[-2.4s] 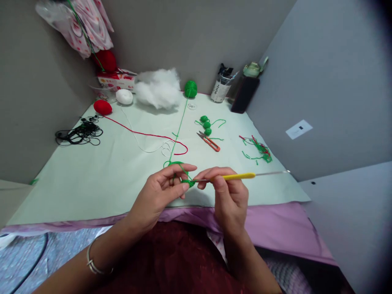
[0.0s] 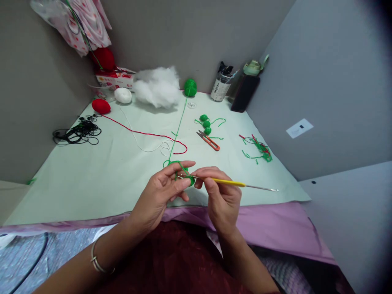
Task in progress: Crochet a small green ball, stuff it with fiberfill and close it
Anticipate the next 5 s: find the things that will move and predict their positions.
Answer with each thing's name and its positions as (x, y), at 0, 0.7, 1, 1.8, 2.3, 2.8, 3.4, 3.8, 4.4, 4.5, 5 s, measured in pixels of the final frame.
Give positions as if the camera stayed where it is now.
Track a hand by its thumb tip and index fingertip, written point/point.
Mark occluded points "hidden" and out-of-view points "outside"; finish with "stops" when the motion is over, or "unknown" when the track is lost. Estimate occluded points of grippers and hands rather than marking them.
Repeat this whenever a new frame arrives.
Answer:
yellow-handled crochet hook: (228, 182) (229, 172) (232, 173) (219, 195) (227, 175) (231, 184) (232, 198) (220, 188) (226, 173) (225, 171) (233, 189)
left hand: (195, 179)/(196, 165) (190, 177)/(195, 166) (189, 180)/(193, 166) (194, 176)/(192, 158) (193, 179)/(198, 167) (188, 178)/(190, 166) (189, 176)/(192, 164) (191, 178)/(188, 158) (191, 180)/(198, 167) (192, 181)/(197, 167) (189, 182)/(194, 168)
right hand: (204, 176)/(195, 175) (209, 171)/(201, 171) (213, 173)/(201, 175) (194, 183)/(186, 176) (206, 172)/(198, 171) (205, 180)/(195, 180) (206, 187)/(196, 181) (195, 180)/(188, 176) (207, 171)/(200, 171) (212, 169)/(204, 172) (207, 184)/(196, 179)

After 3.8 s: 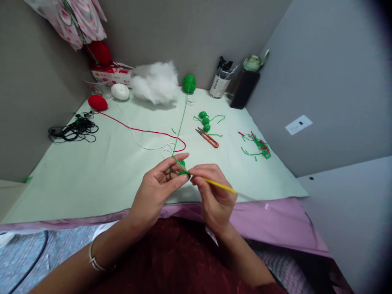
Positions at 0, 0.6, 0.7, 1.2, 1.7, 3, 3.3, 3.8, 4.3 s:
yellow-handled crochet hook: (219, 185) (226, 171) (224, 169) (232, 186) (233, 175) (233, 174) (237, 179) (210, 211) (236, 192)
small green crochet piece: (186, 174) (192, 179) (190, 179) (185, 176) (188, 178) (185, 177) (186, 177) (184, 176) (185, 174)
left hand: (190, 175)/(187, 156) (190, 178)/(197, 165) (191, 179)/(196, 164) (189, 180)/(193, 165) (189, 176)/(191, 157) (190, 180)/(193, 165) (191, 181)/(192, 162) (193, 181)/(188, 154) (186, 173)/(188, 158)
right hand: (194, 178)/(187, 173) (206, 169)/(200, 169) (212, 166)/(203, 170) (206, 182)/(195, 177) (212, 172)/(202, 173) (212, 173)/(200, 174) (213, 178)/(201, 177) (191, 188)/(183, 179) (209, 184)/(198, 180)

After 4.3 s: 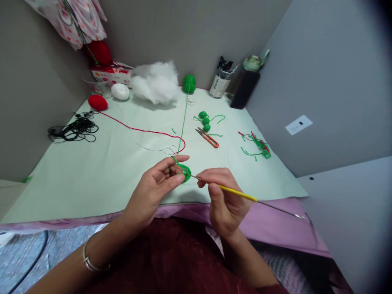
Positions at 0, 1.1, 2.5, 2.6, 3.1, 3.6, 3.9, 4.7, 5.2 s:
yellow-handled crochet hook: (236, 192) (210, 214) (227, 167) (228, 167) (203, 214) (215, 195) (233, 173) (232, 172) (239, 186)
left hand: (186, 172)/(188, 157) (191, 179)/(186, 156) (189, 177)/(192, 164) (189, 177)/(191, 164) (190, 175)/(188, 155) (192, 175)/(191, 156) (184, 170)/(187, 157) (187, 177)/(189, 161) (184, 170)/(186, 155)
right hand: (209, 184)/(199, 179) (191, 190)/(183, 183) (214, 166)/(202, 170) (215, 168)/(203, 171) (189, 188)/(181, 179) (193, 181)/(185, 174) (212, 168)/(202, 169) (210, 171)/(200, 172) (213, 179)/(202, 175)

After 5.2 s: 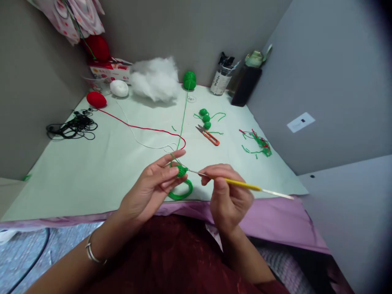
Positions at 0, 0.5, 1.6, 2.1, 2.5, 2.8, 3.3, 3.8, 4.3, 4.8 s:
yellow-handled crochet hook: (240, 185) (207, 207) (203, 210) (215, 198) (223, 172) (227, 164) (203, 209) (210, 198) (228, 171) (232, 169)
small green crochet piece: (181, 171) (185, 172) (186, 173) (185, 173) (188, 174) (188, 176) (188, 172) (185, 174) (189, 175) (185, 176)
left hand: (184, 168)/(186, 153) (190, 170)/(193, 156) (189, 173)/(189, 156) (192, 172)/(192, 153) (190, 171)/(191, 157) (188, 173)/(191, 161) (190, 171)/(189, 156) (193, 173)/(190, 155) (190, 172)/(192, 160) (186, 174)/(188, 162)
right hand: (214, 177)/(203, 173) (193, 183)/(184, 176) (191, 185)/(180, 178) (193, 179)/(185, 172) (205, 167)/(196, 168) (215, 163)/(204, 167) (191, 184)/(183, 177) (192, 180)/(184, 173) (206, 167)/(198, 166) (212, 168)/(201, 170)

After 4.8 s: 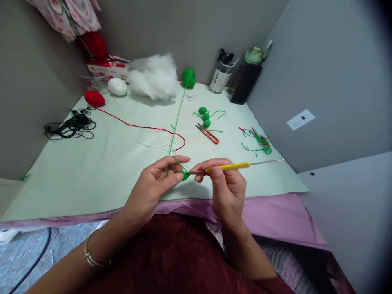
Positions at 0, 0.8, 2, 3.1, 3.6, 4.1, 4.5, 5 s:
yellow-handled crochet hook: (232, 167) (232, 169) (219, 159) (209, 187) (218, 164) (217, 159) (220, 160) (224, 177)
small green crochet piece: (184, 175) (176, 167) (176, 175) (180, 171) (181, 170) (178, 175) (182, 172) (176, 172)
left hand: (186, 173)/(188, 161) (178, 164)/(181, 150) (177, 169)/(178, 148) (181, 165)/(186, 149) (183, 166)/(189, 151) (184, 173)/(190, 155) (183, 168)/(186, 154) (180, 173)/(183, 157)
right hand: (212, 166)/(200, 168) (213, 164)/(202, 166) (207, 158)/(196, 165) (189, 173)/(179, 167) (199, 162)/(192, 163) (207, 158)/(198, 164) (207, 158)/(197, 163) (202, 173)/(189, 170)

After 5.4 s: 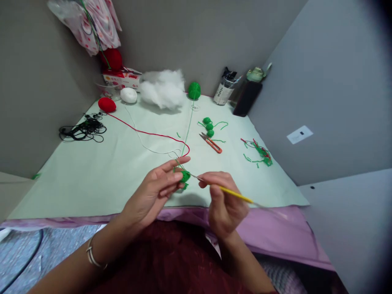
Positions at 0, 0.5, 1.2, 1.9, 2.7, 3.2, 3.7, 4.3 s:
yellow-handled crochet hook: (234, 194) (231, 175) (222, 191) (239, 178) (234, 173) (229, 193) (229, 180) (226, 176)
small green crochet piece: (184, 176) (185, 181) (191, 176) (188, 174) (189, 177) (186, 177) (192, 179) (190, 177)
left hand: (189, 174)/(191, 160) (192, 177)/(196, 161) (197, 175)/(193, 156) (193, 170)/(198, 160) (192, 177)/(195, 164) (192, 178)/(196, 165) (195, 176)/(197, 162) (196, 176)/(196, 162)
right hand: (208, 185)/(198, 177) (215, 173)/(205, 173) (197, 178)/(192, 172) (214, 172)/(208, 171) (214, 172)/(205, 174) (203, 185)/(195, 181) (210, 173)/(201, 174) (207, 173)/(199, 174)

